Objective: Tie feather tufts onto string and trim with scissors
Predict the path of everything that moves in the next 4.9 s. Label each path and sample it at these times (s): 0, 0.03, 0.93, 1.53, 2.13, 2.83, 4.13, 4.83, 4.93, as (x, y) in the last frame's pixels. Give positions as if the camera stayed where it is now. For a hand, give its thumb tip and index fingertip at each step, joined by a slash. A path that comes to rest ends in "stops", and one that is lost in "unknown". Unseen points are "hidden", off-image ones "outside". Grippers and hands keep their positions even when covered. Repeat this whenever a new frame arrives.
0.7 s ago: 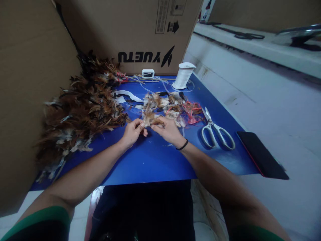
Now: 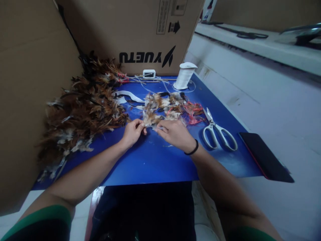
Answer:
brown and white feather tuft: (149, 121) (149, 121) (155, 123) (161, 130) (153, 120) (155, 120) (156, 122) (151, 129) (151, 128)
white string: (154, 128) (154, 128) hidden hidden (148, 124) (151, 126) hidden hidden hidden
left hand: (145, 123)/(145, 128) (145, 123)/(145, 128) (151, 125)/(149, 129) (154, 132)/(154, 136) (146, 124)/(146, 127) (150, 128)/(149, 125) (150, 129)/(150, 130) (150, 126)/(149, 129) (150, 125)/(149, 128)
right hand: (156, 130)/(157, 131) (156, 130)/(156, 131) (154, 129)/(155, 131) (155, 126)/(156, 128) (151, 124)/(152, 130) (152, 121)/(154, 126) (152, 127)/(155, 128) (154, 128)/(153, 130) (156, 127)/(154, 129)

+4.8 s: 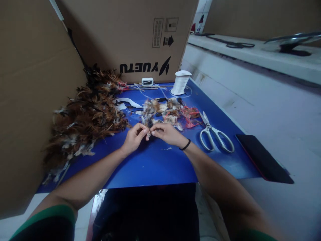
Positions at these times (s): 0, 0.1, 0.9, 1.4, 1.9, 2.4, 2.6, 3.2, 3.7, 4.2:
left hand: (148, 130)/(147, 132) (148, 129)/(147, 132) (153, 135)/(149, 136) (154, 136)/(150, 136) (152, 135)/(149, 135) (153, 135)/(149, 135) (152, 135)/(149, 135) (152, 135)/(148, 135) (152, 137)/(147, 136) (151, 137)/(146, 134)

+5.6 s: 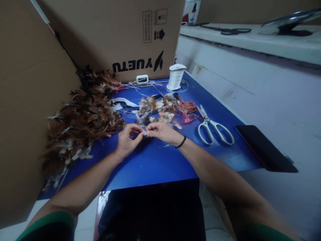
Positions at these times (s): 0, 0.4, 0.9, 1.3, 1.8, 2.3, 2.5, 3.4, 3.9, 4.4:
brown and white feather tuft: (146, 134) (145, 135) (145, 135) (145, 136) (148, 131) (149, 132) (148, 133) (145, 133) (139, 133) (139, 129)
white string: (144, 132) (144, 133) (144, 132) (144, 133) (144, 131) (143, 129) (142, 129) (154, 125) (149, 131) (149, 129)
left hand: (143, 135)/(140, 129) (143, 136)/(138, 130) (143, 135)/(134, 129) (144, 136)/(135, 130) (143, 133)/(132, 128) (141, 130)/(130, 125) (141, 129)/(129, 125) (145, 132)/(145, 131) (143, 130)/(141, 127) (138, 126)/(141, 123)
right hand: (145, 134)/(147, 134) (145, 133)/(145, 135) (144, 134)/(145, 135) (143, 134)/(146, 135) (149, 131)/(150, 131) (152, 131)/(152, 131) (151, 131)/(151, 132) (159, 118)/(158, 115) (194, 125)/(193, 123) (210, 133)/(216, 128)

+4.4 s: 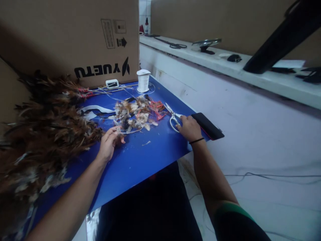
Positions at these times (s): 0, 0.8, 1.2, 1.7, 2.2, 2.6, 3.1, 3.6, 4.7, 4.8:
silver scissors: (174, 118) (168, 140) (160, 164) (141, 181) (133, 172) (133, 168) (133, 166) (135, 163) (180, 136) (180, 135)
brown and white feather tuft: (120, 135) (120, 136) (122, 135) (121, 131) (121, 131) (123, 133) (124, 134) (124, 133) (112, 151) (112, 151)
white string: (131, 133) (133, 134) (135, 140) (139, 135) (139, 136) (140, 136) (139, 136) (134, 147) stops
left hand: (119, 132)/(121, 128) (119, 133)/(119, 126) (121, 132)/(121, 128) (118, 132)/(116, 127) (119, 135)/(117, 131) (121, 138)/(120, 133) (123, 139)/(121, 134) (123, 138)/(120, 132) (92, 131)/(96, 125) (86, 136)/(88, 128)

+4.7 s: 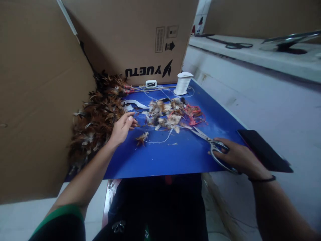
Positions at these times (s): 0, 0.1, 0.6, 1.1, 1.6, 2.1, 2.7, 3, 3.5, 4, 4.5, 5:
silver scissors: (214, 145) (215, 145) (214, 143) (215, 142) (221, 145) stops
brown and white feather tuft: (142, 139) (142, 139) (132, 132) (125, 127) (124, 134) stops
cream and grey feather tuft: hidden hidden hidden hidden hidden (180, 119) (171, 117) (162, 125) (158, 131) (159, 127) (160, 131) (157, 129)
left hand: (132, 117)/(134, 114) (127, 120)/(128, 115) (147, 143)/(150, 140) (132, 133)/(134, 129) (166, 148)/(168, 141) (167, 149)/(172, 148) (161, 133)/(163, 132) (159, 127)/(159, 128) (162, 129)/(158, 130) (162, 131)/(156, 124) (163, 134)/(158, 126) (160, 131)/(155, 127)
right hand: (213, 150)/(212, 140) (214, 149)/(214, 140) (215, 148)/(218, 138) (218, 147)/(218, 139) (195, 136)/(190, 129) (179, 117)/(177, 119) (171, 116)/(174, 117) (164, 122)/(167, 123) (159, 128)/(162, 129) (161, 124)/(159, 120) (158, 125)/(158, 128) (160, 136)/(158, 133)

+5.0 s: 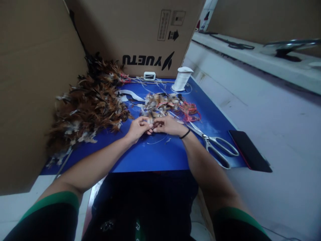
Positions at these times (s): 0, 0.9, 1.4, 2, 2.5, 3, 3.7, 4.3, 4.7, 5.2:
left hand: (155, 125)/(149, 121) (151, 120)/(146, 121) (153, 125)/(151, 125) (151, 125)/(150, 125) (153, 124)/(151, 125) (153, 124)/(150, 124) (152, 123)/(149, 123) (154, 124)/(150, 123) stops
right hand: (154, 131)/(152, 127) (156, 119)/(159, 119) (156, 115)/(159, 115) (153, 122)/(155, 122) (152, 124)/(155, 121) (155, 117)/(160, 113) (153, 126)/(153, 122) (154, 118)/(157, 119) (152, 123)/(155, 122) (152, 123)/(154, 123)

